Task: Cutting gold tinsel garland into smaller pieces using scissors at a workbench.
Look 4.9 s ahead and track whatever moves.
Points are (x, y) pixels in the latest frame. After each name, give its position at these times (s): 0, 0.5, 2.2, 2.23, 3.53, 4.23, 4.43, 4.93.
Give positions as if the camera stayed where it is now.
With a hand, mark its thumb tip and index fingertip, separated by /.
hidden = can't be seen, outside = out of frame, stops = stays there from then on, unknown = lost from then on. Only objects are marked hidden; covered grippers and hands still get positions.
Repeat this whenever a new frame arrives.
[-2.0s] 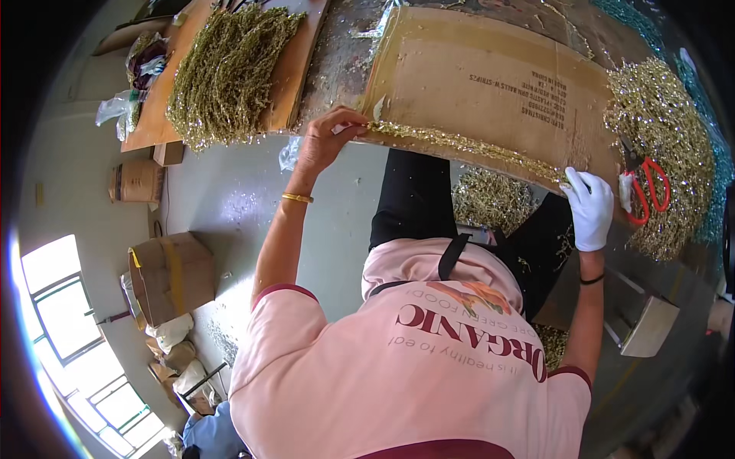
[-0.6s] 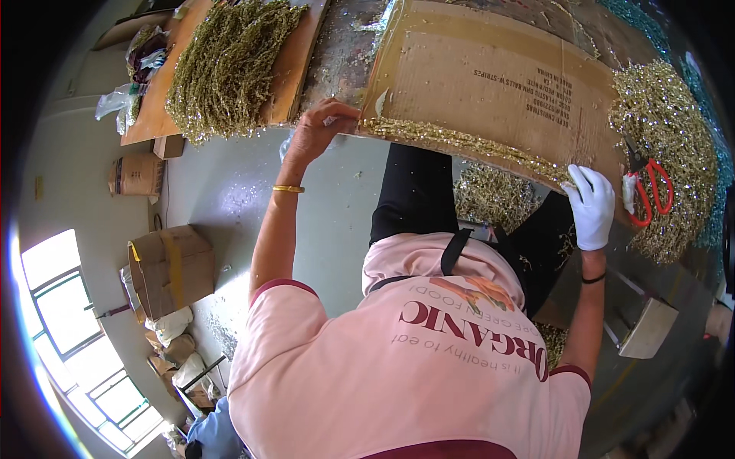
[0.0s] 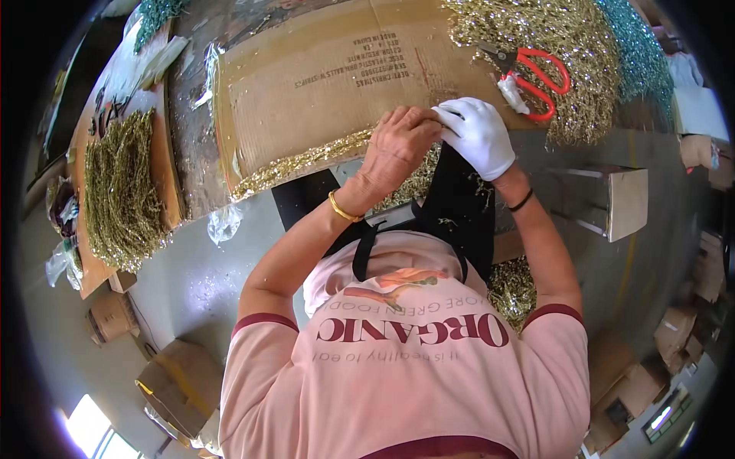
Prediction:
left hand: (432, 140)/(437, 128) (420, 140)/(427, 131) (236, 195)/(233, 192) (235, 194)/(232, 191) (238, 153)/(229, 138) (230, 186)/(225, 173) (233, 191)/(229, 182) (236, 191)/(232, 183)
right hand: (441, 130)/(437, 111) (447, 131)/(443, 113) (458, 122)/(455, 108) stops

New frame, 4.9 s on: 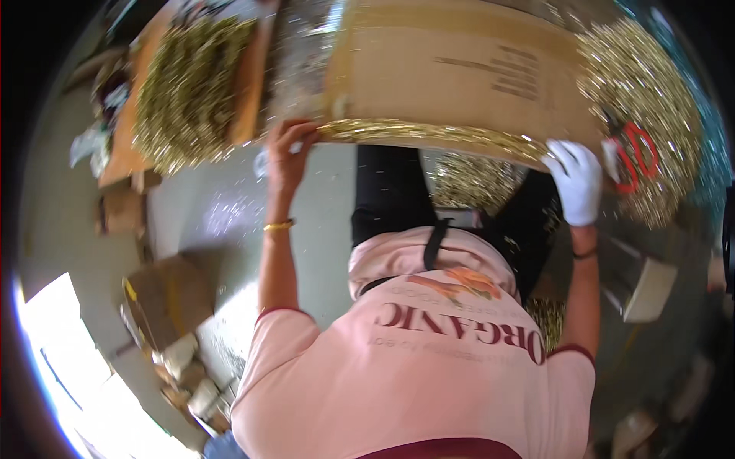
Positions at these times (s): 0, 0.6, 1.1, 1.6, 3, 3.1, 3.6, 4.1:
gold tinsel strand bundle: (432, 133) (442, 134) (457, 137) stops
red-handled scissors: (625, 149) (625, 149) (621, 140) (612, 133) (549, 223) (546, 222) (533, 220) (541, 219)
left hand: (316, 136)/(316, 127) (528, 164)/(537, 149) (522, 160)/(530, 154) (525, 158)/(531, 151) unknown
right hand: (550, 162)/(550, 148) (545, 164)/(550, 150) (620, 156)/(630, 152) (615, 145)/(624, 130) (532, 217)/(530, 228) (532, 213)/(521, 229) (526, 208)/(512, 218) (528, 224)/(521, 217)

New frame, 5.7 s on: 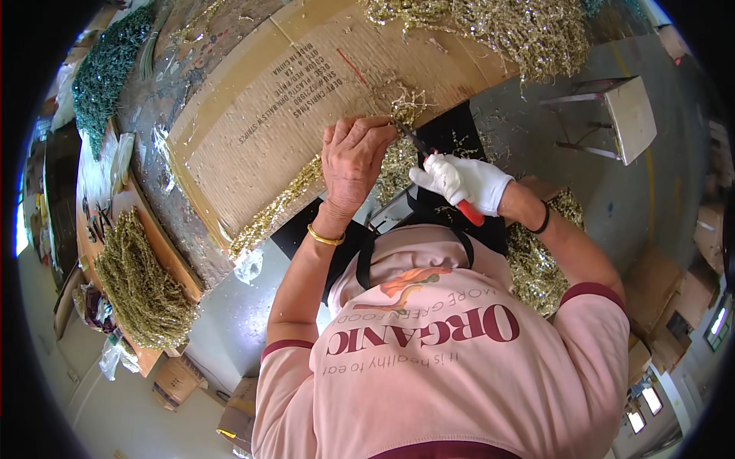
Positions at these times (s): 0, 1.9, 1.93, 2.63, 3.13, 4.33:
gold tinsel strand bundle: (310, 176) (309, 171) (309, 171) (312, 169) (301, 182) (298, 189)
red-handled scissors: (440, 173) (450, 184) (450, 184) (449, 171) (441, 190) (430, 186)
left hand: (387, 139)/(390, 130) (387, 137)/(385, 127) (387, 137)/(385, 129) (383, 135)/(387, 120) (371, 134)/(364, 114) (379, 143)/(376, 121)
right hand: (437, 177)/(430, 166) (440, 182)/(446, 202) (441, 186)/(445, 202) (433, 176)/(435, 191) (429, 202)/(420, 195) (412, 199)/(421, 185)

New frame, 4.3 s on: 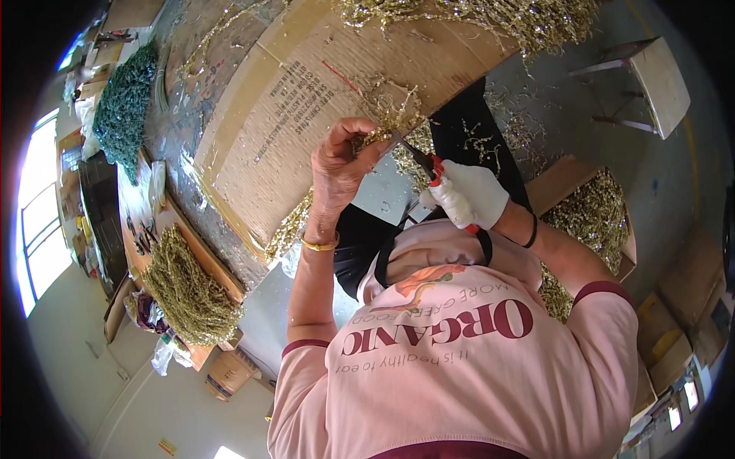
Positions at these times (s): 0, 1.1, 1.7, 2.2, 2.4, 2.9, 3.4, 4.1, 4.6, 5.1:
red-handled scissors: (442, 184) (444, 178) (444, 178) (467, 145) (453, 175) (419, 106) (443, 100) (438, 182) (441, 180) (456, 151)
left hand: (382, 148)/(373, 127) (384, 154)/(376, 133) (385, 153)/(375, 132) (373, 136)/(369, 123) (368, 148)/(359, 134) (382, 163)/(375, 146) (388, 148)/(388, 139) (371, 143)/(371, 136) (382, 148)/(380, 143) (365, 133)/(365, 123)
right hand: (423, 199)/(435, 182) (427, 203)/(437, 169) (428, 195)/(444, 170) (454, 149)/(439, 150) (443, 186)/(429, 173) (395, 114)/(392, 106) (406, 102)/(406, 95) (418, 208)/(433, 181) (426, 186)/(427, 175) (440, 160)/(459, 157)

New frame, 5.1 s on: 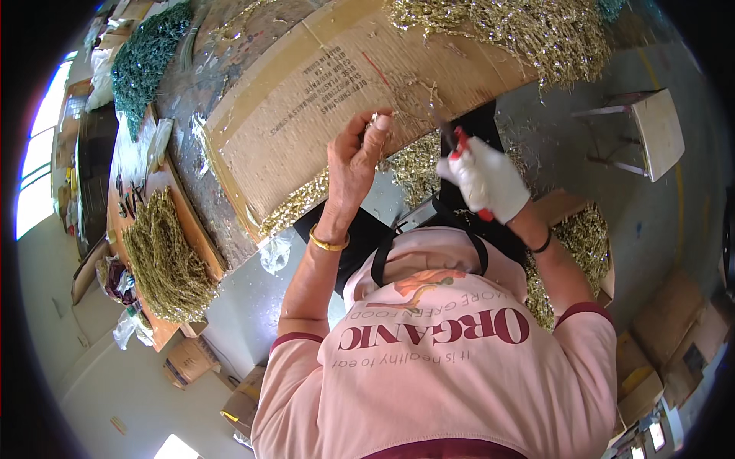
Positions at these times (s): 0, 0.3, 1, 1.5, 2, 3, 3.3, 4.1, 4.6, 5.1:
gold tinsel strand bundle: (319, 185) (340, 176) (244, 277) (129, 297) hidden hidden hidden hidden hidden hidden
red-handled scissors: (464, 158) (465, 68) (492, 51) (494, 49) (482, 56) (520, 135) (525, 133) (498, 41) stops
gold tinsel strand bundle: hidden hidden hidden hidden hidden hidden hidden (161, 122) (215, 107) (241, 109)
left hand: (388, 124)/(388, 116) (345, 139)/(324, 105) (209, 306)/(201, 300) (91, 284)/(101, 285) (127, 197)/(126, 194) outside unknown
right hand: (448, 164)/(466, 164) (479, 73)/(481, 64) (493, 54)/(497, 40) (493, 52)/(502, 46) (486, 61)/(491, 47) (515, 133)/(511, 129) (510, 138)/(509, 125) (498, 50)/(509, 31) (401, 209)/(400, 195) (256, 149)/(261, 89)

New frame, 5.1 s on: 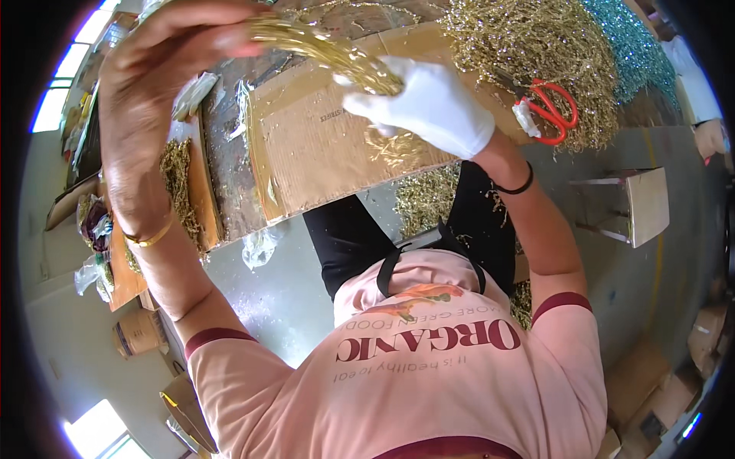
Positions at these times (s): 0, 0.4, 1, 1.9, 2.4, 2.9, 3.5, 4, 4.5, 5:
gold tinsel strand bundle: (362, 69) (360, 144) (372, 153) (356, 149) (360, 154) (377, 130) (384, 126) (383, 145) (374, 139) (387, 142)
left hand: (222, 49)/(247, 21) (231, 158)/(230, 147) (256, 191)/(256, 181) (259, 192)/(259, 182) (260, 194)/(259, 186) (273, 196)/(272, 189) (273, 195)/(272, 185) (406, 135)/(403, 115) (365, 116)/(371, 123) (377, 136)/(374, 136)
right hand: (350, 109)/(358, 68) (453, 173)/(444, 147) (475, 140)/(469, 123) (432, 131)/(429, 121) (429, 134)/(428, 114) (461, 97)/(451, 82) (460, 97)/(459, 78) (418, 119)/(418, 93) (434, 121)/(424, 142) (475, 115)/(430, 133)

